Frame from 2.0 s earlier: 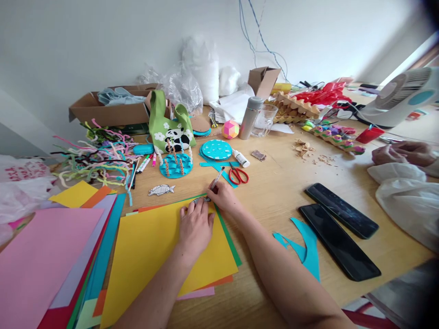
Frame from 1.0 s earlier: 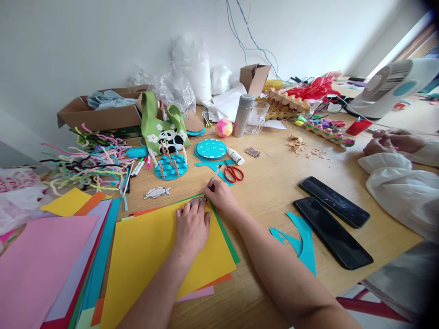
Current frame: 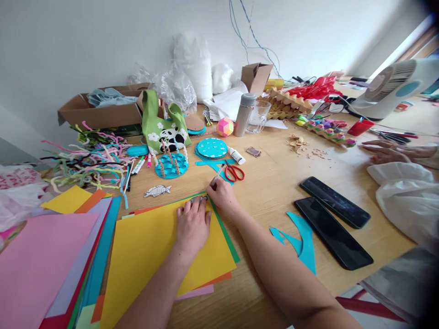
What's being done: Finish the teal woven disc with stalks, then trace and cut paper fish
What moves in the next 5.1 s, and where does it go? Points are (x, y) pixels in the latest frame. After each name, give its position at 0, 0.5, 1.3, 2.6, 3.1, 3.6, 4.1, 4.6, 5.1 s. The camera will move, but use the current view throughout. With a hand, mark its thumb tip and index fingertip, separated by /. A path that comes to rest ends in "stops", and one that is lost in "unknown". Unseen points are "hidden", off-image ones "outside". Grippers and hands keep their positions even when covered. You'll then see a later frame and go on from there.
white pen with black tip: (217, 176) (216, 175) (220, 185) (220, 189) (221, 188) (219, 192) (210, 198) stops
small grey paper fish template: (204, 197) (203, 199) (203, 198) (203, 199) (203, 199) (199, 200) (194, 202) stops
left hand: (208, 211)/(207, 200) (207, 211)/(206, 201) (205, 211)/(206, 201) (204, 211)/(206, 202) (200, 212)/(206, 201) (188, 213)/(198, 195) stops
right hand: (209, 188)/(210, 190) (209, 188)/(210, 190) (210, 191)/(211, 195) (210, 194)/(212, 198) (212, 193)/(214, 198) (208, 197)/(207, 201) (200, 204)/(195, 204) stops

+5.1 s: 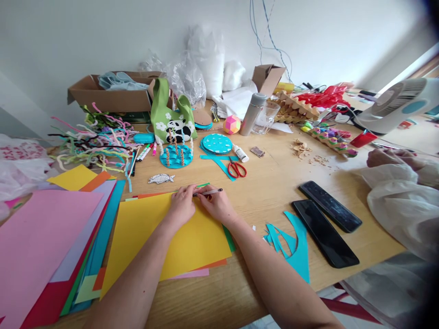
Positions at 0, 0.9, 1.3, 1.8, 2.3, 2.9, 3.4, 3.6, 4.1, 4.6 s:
white pen with black tip: (210, 192) (212, 191) (213, 190) (215, 189) (216, 188) (217, 188) stops
left hand: (187, 202)/(197, 187) (188, 203)/(198, 189) (189, 203)/(198, 189) (191, 201)/(199, 190) (198, 193)/(200, 192) stops
right hand: (200, 195)/(196, 195) (202, 195)/(200, 196) (204, 195)/(201, 196) (205, 194)/(203, 196) (205, 193)/(204, 197) (206, 192)/(205, 196) (207, 191)/(207, 194) (207, 191)/(208, 194) stops

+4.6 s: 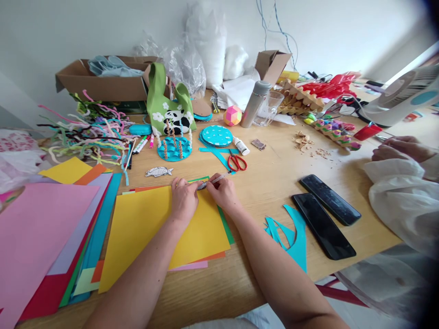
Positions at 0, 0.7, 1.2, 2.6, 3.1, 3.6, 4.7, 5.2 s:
white pen with black tip: (218, 179) (222, 177) (223, 175) (224, 175) (224, 176) (223, 176) (225, 175) (227, 174)
left hand: (195, 187)/(202, 184) (196, 190)/(205, 187) (197, 189)/(205, 188) (196, 193)/(206, 187) (195, 193)/(206, 187) (196, 193)/(205, 187) (196, 194)/(205, 187) (200, 194)/(210, 184)
right hand: (209, 184)/(209, 187) (211, 183)/(212, 185) (212, 182)/(213, 184) (212, 181)/(213, 183) (212, 182)/(212, 184) (212, 180)/(212, 184) (217, 179)/(217, 182) (218, 176)/(217, 180)

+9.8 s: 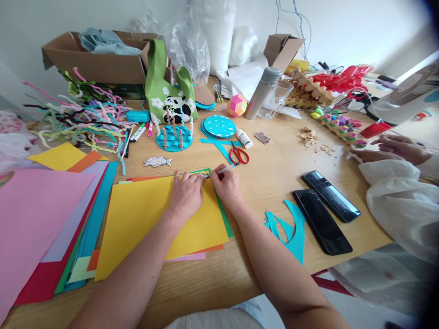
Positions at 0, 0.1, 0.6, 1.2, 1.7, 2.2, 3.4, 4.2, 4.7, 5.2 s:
white pen with black tip: (225, 169) (226, 169) (231, 168) (217, 176) (214, 176) (213, 176) (201, 155) (200, 159) (197, 160) (196, 161)
small grey paper fish template: (204, 176) (204, 176) (204, 177) (203, 176) (198, 177) (197, 178) (193, 178) stops
left hand: (197, 187)/(207, 179) (197, 187)/(207, 179) (197, 187)/(206, 179) (195, 187)/(205, 179) (183, 181)/(196, 169) (205, 193)/(206, 178) (206, 199)/(203, 186) (205, 201)/(206, 197) (204, 202)/(206, 200) (204, 203)/(207, 202)
right hand: (213, 173)/(213, 177) (214, 173)/(214, 177) (218, 171)/(218, 175) (212, 172)/(206, 170) (215, 176)/(207, 174) (213, 175)/(207, 173) (186, 160)/(190, 168) (186, 165)/(192, 174) (185, 166)/(190, 174) (184, 168)/(189, 175)

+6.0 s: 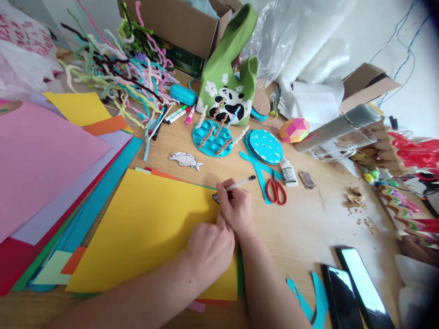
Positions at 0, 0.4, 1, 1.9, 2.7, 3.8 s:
white pen with black tip: (237, 185) (236, 184) (235, 184) (236, 183) (270, 188) (198, 174)
small grey paper fish template: (216, 197) (216, 197) (216, 197) (216, 197) (225, 199) (223, 200)
left hand: (222, 235)/(223, 233) (222, 235)/(223, 233) (221, 235)/(223, 235) (222, 234)/(223, 230) (222, 231)/(218, 223) (218, 232)/(220, 219)
right hand: (219, 187)/(219, 196) (218, 187)/(219, 197) (218, 188)/(219, 198) (221, 189)/(222, 199) (264, 174)/(252, 171) (230, 202)/(226, 195)

